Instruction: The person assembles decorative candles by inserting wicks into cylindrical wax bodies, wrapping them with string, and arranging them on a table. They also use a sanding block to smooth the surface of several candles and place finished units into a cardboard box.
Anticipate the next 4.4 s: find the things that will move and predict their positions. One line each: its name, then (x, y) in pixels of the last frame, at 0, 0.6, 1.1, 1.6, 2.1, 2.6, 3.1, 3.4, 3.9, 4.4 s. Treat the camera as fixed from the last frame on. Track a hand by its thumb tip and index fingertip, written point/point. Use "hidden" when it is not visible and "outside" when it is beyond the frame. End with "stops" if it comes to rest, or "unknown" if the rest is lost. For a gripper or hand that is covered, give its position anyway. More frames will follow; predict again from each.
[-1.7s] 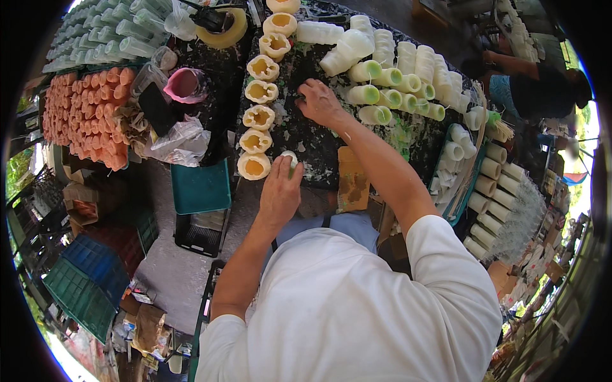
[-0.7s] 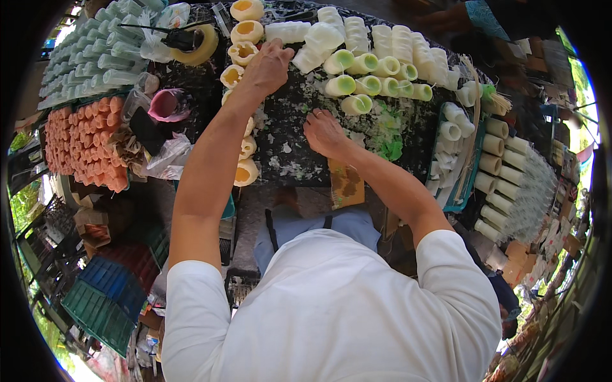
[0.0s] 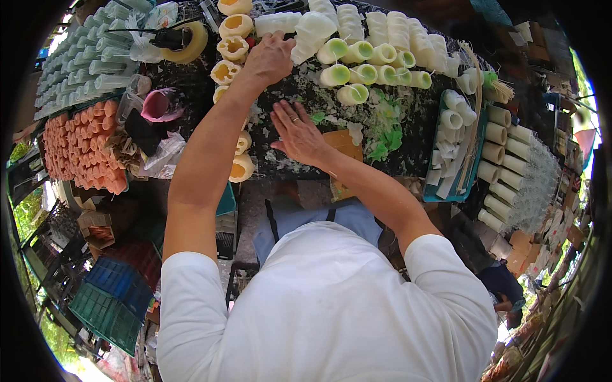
stained orange-brown scraper card: (344, 164) (344, 164) (341, 165) (345, 164) (347, 163) (357, 163) (381, 176) (407, 166) (415, 140) (412, 132)
left hand: (286, 58)/(290, 43) (282, 60)/(283, 40) (297, 164)/(276, 148) (278, 140)/(275, 136) (297, 108)/(296, 92) (305, 128)/(304, 113) (360, 145)/(353, 119) (334, 121)/(306, 99) (388, 129)/(370, 103) (384, 130)/(380, 109)
right hand: (280, 140)/(279, 115) (266, 136)/(266, 130) (345, 151)/(354, 138) (339, 164)/(359, 138) (343, 162)/(363, 136) (358, 152)/(356, 148) (385, 165)/(383, 159) (411, 161)/(411, 155) (411, 135)/(419, 120) (408, 140)/(409, 124)

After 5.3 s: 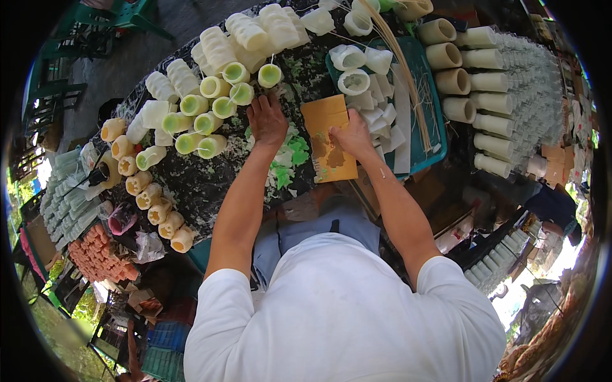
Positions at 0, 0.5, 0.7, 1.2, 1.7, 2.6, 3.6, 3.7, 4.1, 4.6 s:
white candle with green core: (270, 75) (270, 75) (275, 74) (269, 67) (166, 176) (162, 177) stops
white candle with green core: (242, 94) (242, 94) (242, 94) (242, 94) (242, 94) (242, 94) (208, 197) (187, 200) (172, 192) (168, 199)
pile of green and white wax scraps: (288, 158) (288, 158) (288, 158) (277, 146) (272, 150) stops
left hand: (277, 108)/(269, 92) (282, 88)/(260, 73) (281, 83)/(266, 68) (272, 75)/(257, 54) (172, 182)/(152, 163) (167, 175)/(152, 169) (225, 196)/(201, 187) (207, 193)/(185, 189) (192, 182)/(171, 185) (219, 191)/(194, 184)
right hand: (336, 126)/(343, 110) (280, 98)/(283, 83) (279, 100)/(286, 86) (271, 101)/(282, 89) (272, 105)/(284, 84) (260, 115)/(267, 86) (220, 200)/(210, 178) (202, 200)/(187, 184) (193, 173)/(181, 154) (239, 165)/(242, 141)

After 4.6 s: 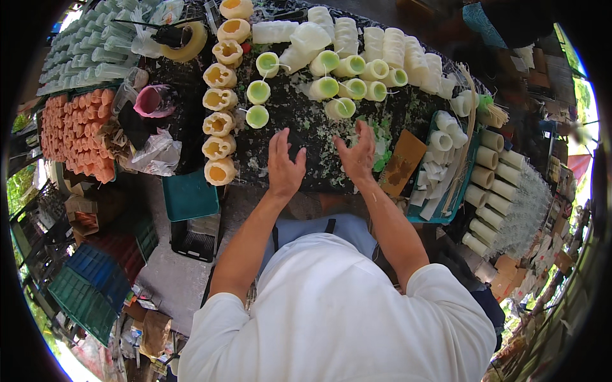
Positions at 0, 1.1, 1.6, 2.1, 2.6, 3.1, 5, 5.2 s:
white candle with green core: (340, 109) (335, 143) (256, 144) (249, 143) stops
white candle with green core: (323, 89) (283, 147) (253, 167) (254, 191) (249, 190) (262, 178) (246, 160) hidden
left hand: (302, 147)/(284, 124) (294, 151)/(272, 136) (266, 166)/(244, 160) (267, 192)/(245, 183) (259, 194)/(239, 182) (269, 182)/(249, 171) (307, 128)/(296, 106) (329, 70)/(329, 45)
right hand: (334, 138)/(352, 122) (323, 153)/(336, 132) (261, 154)/(264, 129) (258, 152)/(265, 130) (276, 169)/(264, 161) (288, 172)/(284, 165) (279, 85)/(294, 76) (283, 101)/(285, 91)

